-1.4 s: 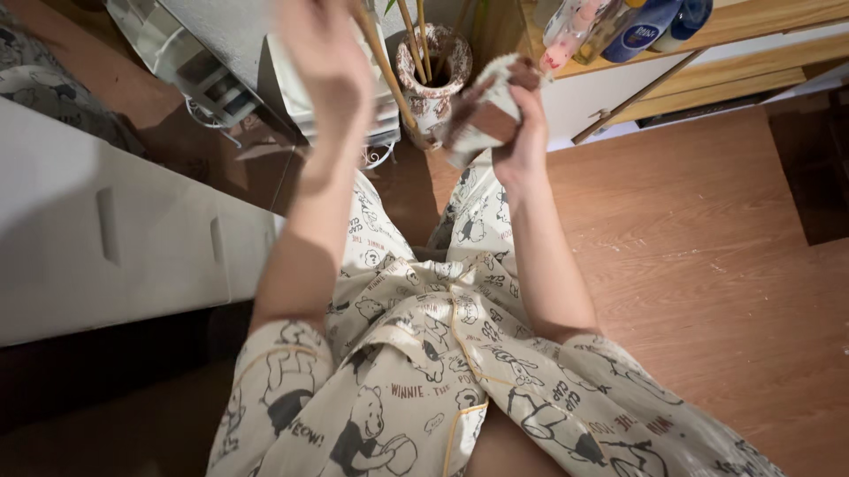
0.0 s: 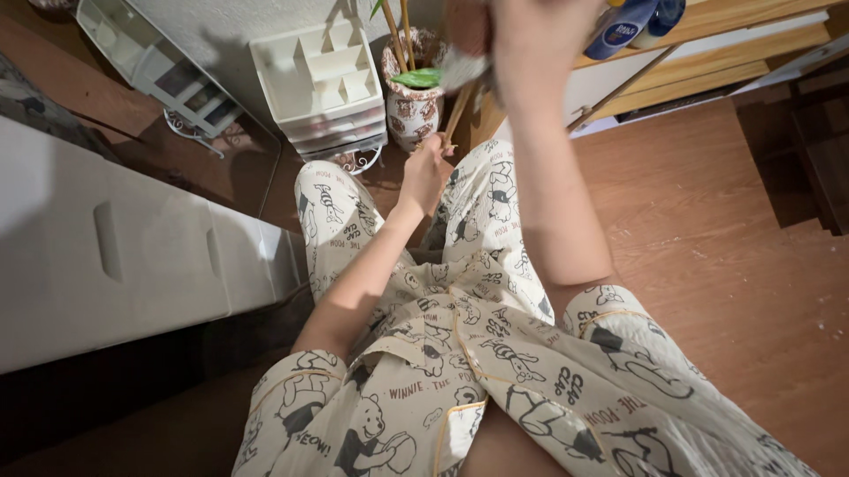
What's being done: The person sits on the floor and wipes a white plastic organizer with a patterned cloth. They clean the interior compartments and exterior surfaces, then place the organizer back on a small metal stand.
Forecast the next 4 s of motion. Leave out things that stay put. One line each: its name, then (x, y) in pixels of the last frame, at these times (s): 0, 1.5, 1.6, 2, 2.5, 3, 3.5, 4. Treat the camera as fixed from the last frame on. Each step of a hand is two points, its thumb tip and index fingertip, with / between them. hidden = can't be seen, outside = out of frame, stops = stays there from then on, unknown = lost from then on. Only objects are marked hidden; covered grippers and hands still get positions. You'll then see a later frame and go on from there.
brown and white patterned cloth: (464, 50) hidden (507, 122) (423, 121) (431, 134) (411, 152) (418, 171) (419, 172)
artificial plant stalk with green leaves: (458, 109) (421, 132) (417, 132) (417, 158) (416, 139) (415, 114) (411, 125) (413, 123)
left hand: (439, 154)/(444, 144) (411, 158)/(420, 148) (414, 156)/(422, 150) (417, 168)/(426, 158) (406, 156)/(407, 124) (401, 168)/(408, 159) (412, 89)/(410, 91) (407, 97)/(406, 90)

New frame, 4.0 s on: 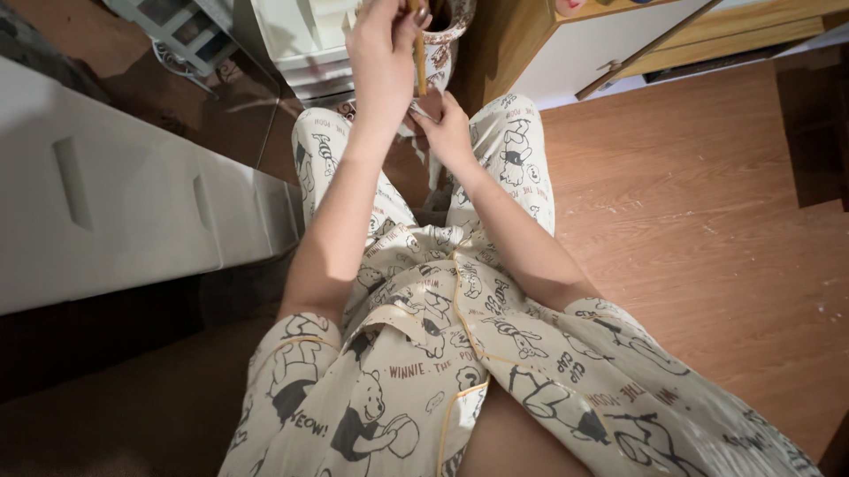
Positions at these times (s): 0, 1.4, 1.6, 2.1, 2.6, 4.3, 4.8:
brown and white patterned cloth: (424, 119) (404, 127) (411, 102) outside outside (508, 13) outside
artificial plant stalk with green leaves: (419, 60) hidden outside outside outside stops
artificial plant stalk with green leaves: hidden hidden outside outside outside (401, 54) (444, 10)
right hand: (415, 113)/(422, 98) (394, 110)/(405, 113) (405, 79)/(429, 68) outside outside outside unknown

